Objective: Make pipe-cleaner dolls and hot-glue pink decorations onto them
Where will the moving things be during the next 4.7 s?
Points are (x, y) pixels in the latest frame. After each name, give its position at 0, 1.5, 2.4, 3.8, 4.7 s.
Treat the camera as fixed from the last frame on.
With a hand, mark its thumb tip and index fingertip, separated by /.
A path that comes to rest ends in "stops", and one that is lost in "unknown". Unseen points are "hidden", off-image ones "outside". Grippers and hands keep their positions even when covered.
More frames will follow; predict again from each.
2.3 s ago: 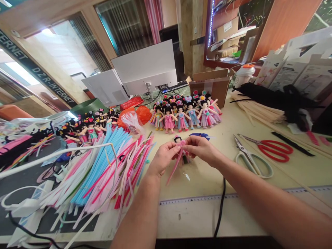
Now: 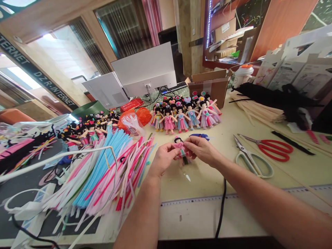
pink pipe-cleaner bow: (181, 147) (180, 149) (171, 144) (161, 145) (147, 138)
white and green handled scissors: (251, 158) (251, 158) (251, 158) (206, 156) (182, 166)
left hand: (182, 148)/(181, 150) (180, 149)/(174, 156) (173, 143)/(172, 147) (170, 145)/(165, 137) (148, 136)/(146, 135)
right hand: (181, 144)/(185, 149) (188, 160)/(185, 159) (181, 158)/(190, 162) (199, 154)/(191, 145) (178, 181)/(170, 167)

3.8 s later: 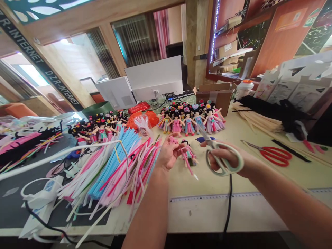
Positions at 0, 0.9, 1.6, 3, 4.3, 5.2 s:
pink pipe-cleaner bow: (174, 143) (161, 136) (180, 140) (184, 144) (179, 142) (176, 142)
white and green handled scissors: (218, 152) (196, 160) (197, 157) (198, 158) (196, 156) (201, 154)
left hand: (182, 144)/(177, 136) (162, 134)/(160, 133) (182, 137)/(177, 140) (186, 144)/(182, 146) (184, 143)/(179, 142) (182, 139)/(177, 141)
right hand: (211, 150)/(200, 145) (194, 172)/(182, 163) (189, 163)/(188, 157) (186, 153)/(192, 161) (187, 159)/(189, 161) (189, 156)/(190, 155)

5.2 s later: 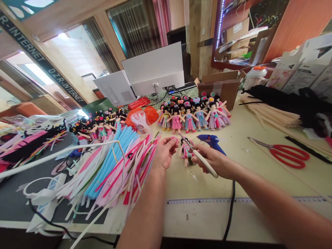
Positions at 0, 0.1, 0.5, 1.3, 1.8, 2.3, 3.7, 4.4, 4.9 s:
pink pipe-cleaner bow: (173, 141) (171, 141) (171, 141) (189, 146) (191, 156) (191, 169) hidden (184, 194) (185, 194)
white and green handled scissors: (199, 156) (203, 157) (256, 156) (258, 162) stops
left hand: (179, 139)/(174, 140) (176, 137)/(173, 140) (178, 140)/(175, 139) (193, 147)/(188, 141) (176, 132)/(176, 133) (173, 123)/(174, 123) (214, 72)/(214, 75) (195, 143)/(196, 146) (195, 147)/(194, 151)
right hand: (187, 158)/(189, 156) (192, 161)/(193, 155) (253, 160)/(253, 154) (188, 146)/(191, 150) (191, 154)/(192, 161) (194, 164)/(192, 170) (182, 186)/(186, 188) (188, 193)/(188, 194) (187, 192)/(187, 192)

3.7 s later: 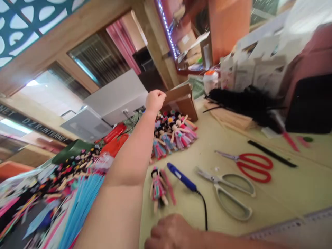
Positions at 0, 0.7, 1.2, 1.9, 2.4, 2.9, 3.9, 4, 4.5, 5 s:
pipe-cleaner doll with striped skirt: (158, 187) (158, 187) (158, 187) (158, 187) (157, 193) (161, 202) (159, 198) (160, 197) (158, 198) (154, 194)
pink pipe-cleaner bow: hidden outside outside outside (158, 207) (157, 198) (158, 193) (159, 191) (158, 194) (153, 190)
pink pipe-cleaner length: (169, 186) (169, 186) (166, 181) (133, 194) hidden hidden hidden hidden hidden hidden
left hand: (163, 96)/(165, 99) (163, 180)/(166, 182) (165, 184)/(165, 190) (137, 187)/(133, 191) (160, 194)/(154, 190) (162, 203)/(158, 187) (155, 190)/(159, 185) (156, 189)/(160, 184) (153, 190)/(156, 187) (153, 190)/(153, 184)
right hand: outside outside outside outside (158, 203)/(159, 208) (155, 197)/(164, 196) (158, 192)/(166, 192) (158, 192)/(167, 192) (157, 193)/(166, 194) (162, 191)/(170, 193)

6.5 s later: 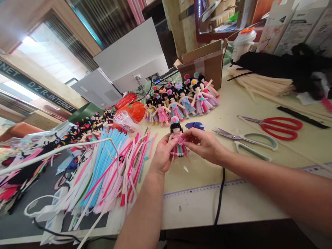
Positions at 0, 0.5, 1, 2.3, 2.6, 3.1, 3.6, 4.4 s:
pipe-cleaner doll with striped skirt: (178, 140) (180, 141) (181, 141) (166, 136) (165, 136) (157, 134) (158, 133) (163, 133)
pink pipe-cleaner bow: (179, 139) (181, 139) (182, 139) (181, 146) (183, 151) (184, 160) stops
blue hot glue gun: (196, 126) (196, 126) (196, 126) (196, 126) (196, 126) (196, 126) (195, 131) (184, 136)
left hand: (180, 139)/(179, 135) (179, 135)/(181, 135) (183, 138)/(182, 135) (167, 134)/(167, 132) (166, 135)/(165, 131) (159, 135)/(157, 131) (159, 132)/(158, 128) (168, 136)/(165, 133)
right hand: (184, 143)/(182, 140) (181, 140)/(186, 139) (183, 139)/(187, 139) (185, 145)/(189, 148) (191, 150)/(192, 153) (196, 163)/(204, 166) (195, 137)/(203, 139) (184, 142)/(188, 143)

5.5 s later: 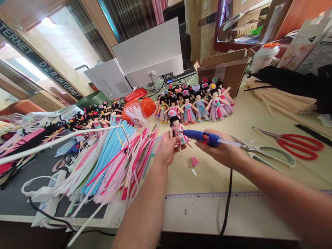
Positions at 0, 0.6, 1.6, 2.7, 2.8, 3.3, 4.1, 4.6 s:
blue hot glue gun: (204, 138) (204, 138) (204, 137) (205, 138) (204, 138) (205, 138) (216, 127) (218, 136)
left hand: (184, 136)/(179, 133) (184, 136)/(179, 133) (183, 136)/(179, 133) (183, 136)/(179, 133) (183, 136)/(179, 133) (184, 136)/(180, 133) (178, 134)/(176, 129) (177, 133)/(175, 129)
right hand: (195, 142)/(208, 146) (196, 141)/(208, 146) (196, 141)/(208, 146) (196, 141)/(208, 146) (196, 141)/(207, 146) (196, 141)/(206, 146) (208, 131)/(212, 135) (227, 148)/(226, 149)

